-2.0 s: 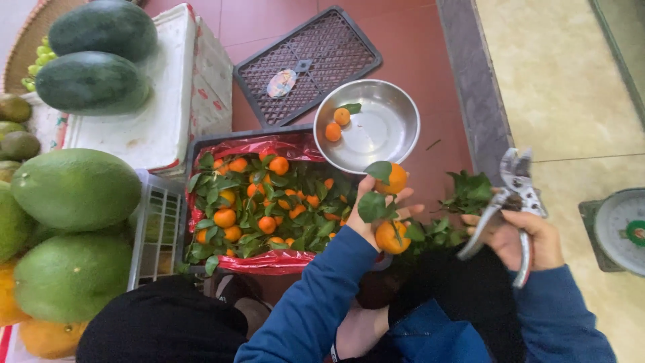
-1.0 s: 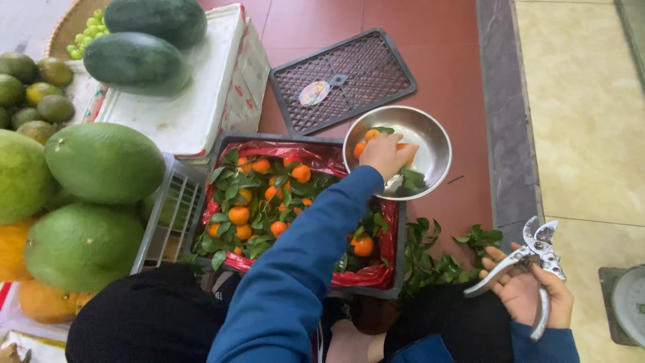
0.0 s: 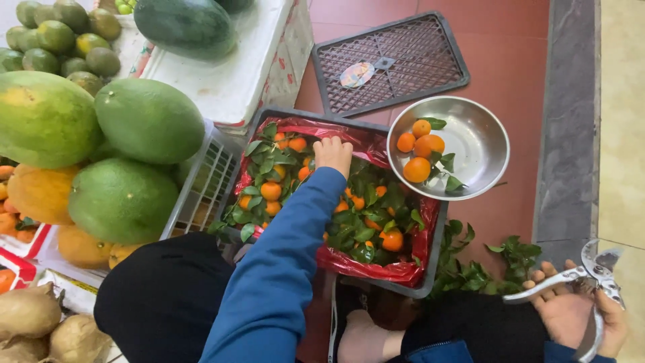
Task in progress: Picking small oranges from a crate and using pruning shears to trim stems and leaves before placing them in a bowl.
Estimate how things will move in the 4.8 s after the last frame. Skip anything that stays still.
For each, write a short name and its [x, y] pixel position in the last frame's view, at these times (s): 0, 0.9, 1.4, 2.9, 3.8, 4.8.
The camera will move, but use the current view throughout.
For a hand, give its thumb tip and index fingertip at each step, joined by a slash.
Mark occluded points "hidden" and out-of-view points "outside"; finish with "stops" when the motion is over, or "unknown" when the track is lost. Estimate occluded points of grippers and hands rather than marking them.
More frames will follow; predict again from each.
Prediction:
metal pruning shears: [592, 279] [586, 283] [416, 245] [414, 243] [530, 274] [514, 245]
cluster of four oranges: hidden hidden hidden [345, 198] [473, 144] [452, 82]
left hand: [345, 150]/[343, 149] [320, 179]/[315, 178] [321, 172]/[315, 179] [304, 187]/[331, 186] [459, 154]/[435, 117] [451, 107]/[434, 66]
right hand: [601, 296]/[566, 263] [587, 301]/[566, 265] [419, 280]/[413, 239] [395, 263]/[393, 217] [519, 289]/[517, 258] [503, 264]/[500, 231]

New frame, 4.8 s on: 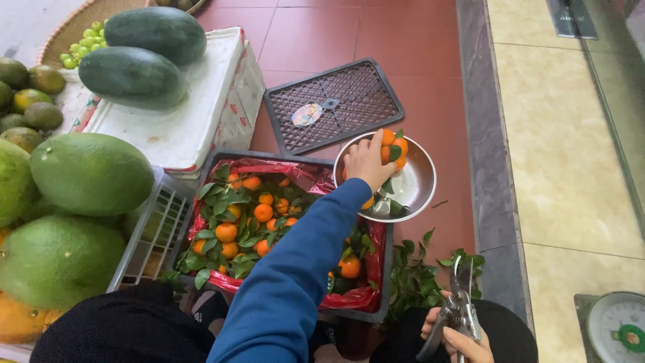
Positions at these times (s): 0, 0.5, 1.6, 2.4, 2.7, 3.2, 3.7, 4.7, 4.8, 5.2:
metal pruning shears: [460, 311] [467, 315] [462, 322] [445, 317] [441, 314] [442, 306] [464, 316] [459, 324] [446, 324] [360, 288]
cluster of four oranges: [392, 150] [394, 150] [399, 177] stops
single small orange: hidden hidden [274, 206] [372, 195] [396, 229] [435, 278] [441, 244] [416, 226] stops
left hand: [396, 168]/[379, 130] [393, 150]/[379, 130] [287, 211]/[277, 196] [357, 186]/[369, 171] [380, 219]/[388, 200] [416, 265]/[422, 248] [427, 238]/[425, 215] [291, 233]/[285, 234] [293, 229]/[288, 232] [315, 240]/[311, 238]
right hand: [450, 332]/[446, 294] [456, 338]/[454, 296] [466, 348]/[446, 307] [448, 346]/[431, 300] [421, 341]/[430, 292] [424, 338]/[430, 288] [449, 330]/[452, 293] [444, 348]/[446, 300] [426, 356]/[433, 304] [374, 324]/[364, 277]

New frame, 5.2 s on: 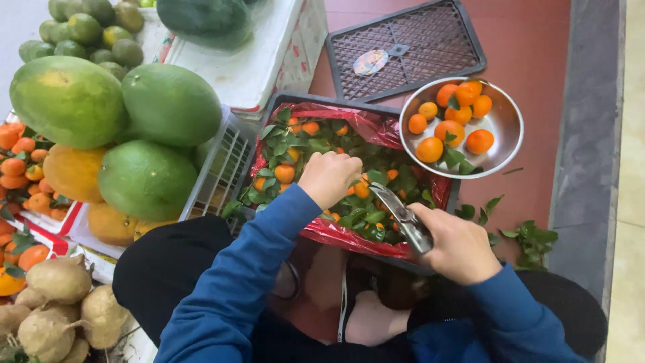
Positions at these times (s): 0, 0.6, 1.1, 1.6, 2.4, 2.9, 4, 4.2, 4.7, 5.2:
metal pruning shears: [405, 220] [416, 231] [512, 291] [525, 285] [509, 274] [510, 274] [510, 276] [506, 276] [490, 271] [481, 263]
orange with leafy stem: [361, 188] [377, 205] [468, 226] [435, 104] [448, 108] stops
sprig of three oranges: hidden hidden hidden hidden hidden hidden [321, 180] [322, 175] [341, 178] [396, 157]
left hand: [360, 174]/[356, 172] [380, 189]/[374, 168] [473, 247]/[471, 219] [436, 124]/[421, 94] [356, 193]/[357, 189] [352, 198]/[362, 185] [320, 174]/[315, 169] [306, 164]/[312, 161] [302, 161]/[325, 153] [371, 146]/[386, 132]
right hand: [418, 253]/[410, 210] [411, 275]/[416, 223] [494, 310]/[498, 277] [528, 307]/[505, 271] [511, 298]/[489, 260] [512, 297]/[491, 259] [510, 297]/[490, 258] [507, 298]/[487, 259] [492, 291]/[476, 253] [478, 286]/[465, 247]

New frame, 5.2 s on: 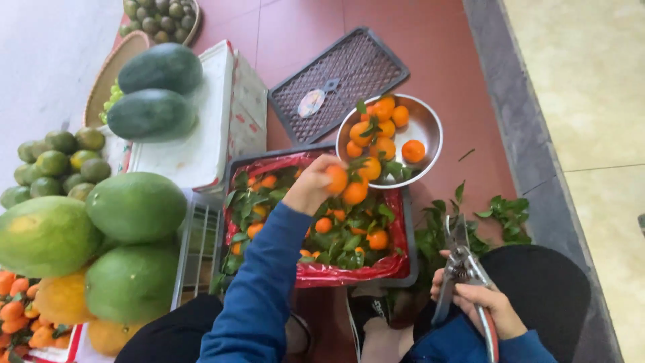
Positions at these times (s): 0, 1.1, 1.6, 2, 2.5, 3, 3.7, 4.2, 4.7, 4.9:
metal pruning shears: [462, 264] [473, 270] [479, 269] [478, 271] [474, 268] [466, 265] [469, 266] [476, 276] [469, 276] [471, 275]
sprig of three oranges: [346, 186] [437, 145] stops
left hand: [327, 179]/[339, 164] [340, 223]/[329, 213] [328, 214]/[320, 209] [323, 195]/[320, 185] [319, 194]/[316, 186] [388, 244]/[387, 233] [381, 235]/[381, 220] [406, 210]/[408, 207] [408, 204]/[410, 201] [409, 201]/[412, 198]
right hand: [463, 289]/[445, 252] [475, 293]/[456, 256] [480, 290]/[461, 254] [481, 291]/[463, 258] [477, 290]/[459, 259] [468, 285]/[451, 252] [472, 290]/[453, 255] [479, 299]/[462, 265] [470, 297]/[455, 265] [470, 295]/[458, 264]

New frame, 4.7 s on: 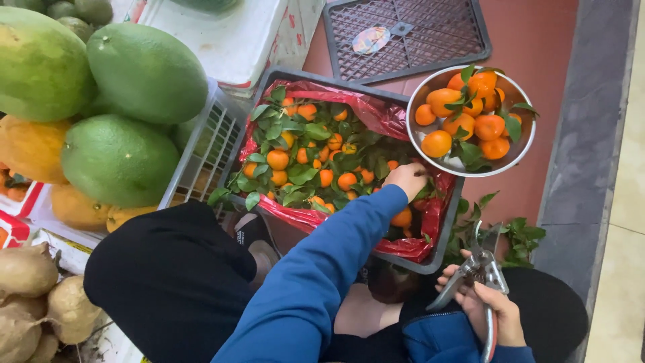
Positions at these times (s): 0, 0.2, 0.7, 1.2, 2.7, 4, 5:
metal pruning shears: [481, 266] [482, 266] [482, 268] [419, 242] [543, 306] [573, 283] [569, 283]
leafy bunch of oranges: hidden hidden [371, 153] [360, 179] [515, 248] [486, 146] [486, 146]
left hand: [426, 178]/[426, 175] [427, 175]/[429, 173] [357, 149]/[362, 146] [350, 167]/[358, 172] [514, 227]/[516, 215] [431, 114]/[433, 87] [419, 191]/[421, 188]
right hand: [479, 287]/[465, 252] [481, 285]/[467, 252] [483, 286]/[468, 250] [419, 285]/[426, 235] [530, 322]/[522, 301] [585, 319]/[549, 268] [580, 315]/[543, 265]

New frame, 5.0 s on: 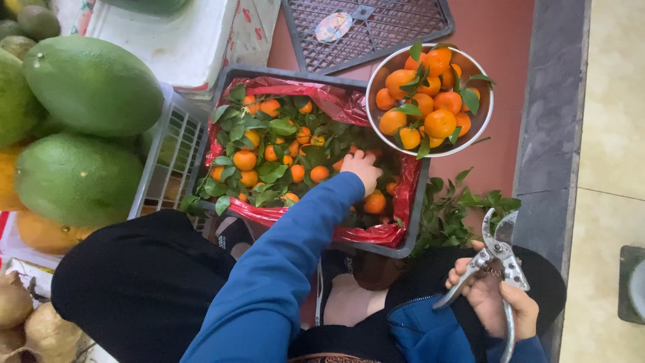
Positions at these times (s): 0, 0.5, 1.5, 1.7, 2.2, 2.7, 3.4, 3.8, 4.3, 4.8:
metal pruning shears: [497, 257] [492, 254] [484, 254] [481, 254] [471, 256] [479, 256] [486, 258] stops
larger orange with leaf: [374, 202] [374, 202] hidden hidden hidden [357, 196] [366, 192] [375, 192] [400, 203] [411, 209]
left hand: [372, 179]/[375, 176] [369, 179]/[370, 176] [371, 159]/[367, 165] [374, 167]/[369, 172] [371, 163]/[367, 166] [355, 167]/[350, 166] [361, 173]/[351, 172] [356, 169]/[343, 171] [345, 177]/[334, 181] [339, 183]/[330, 186]
right hand: [505, 287]/[476, 242] [500, 285]/[472, 242] [492, 285]/[465, 240] [486, 285]/[459, 241] [477, 285]/[451, 244] [486, 286]/[459, 244] [495, 290]/[466, 243] [500, 290]/[470, 241] stops

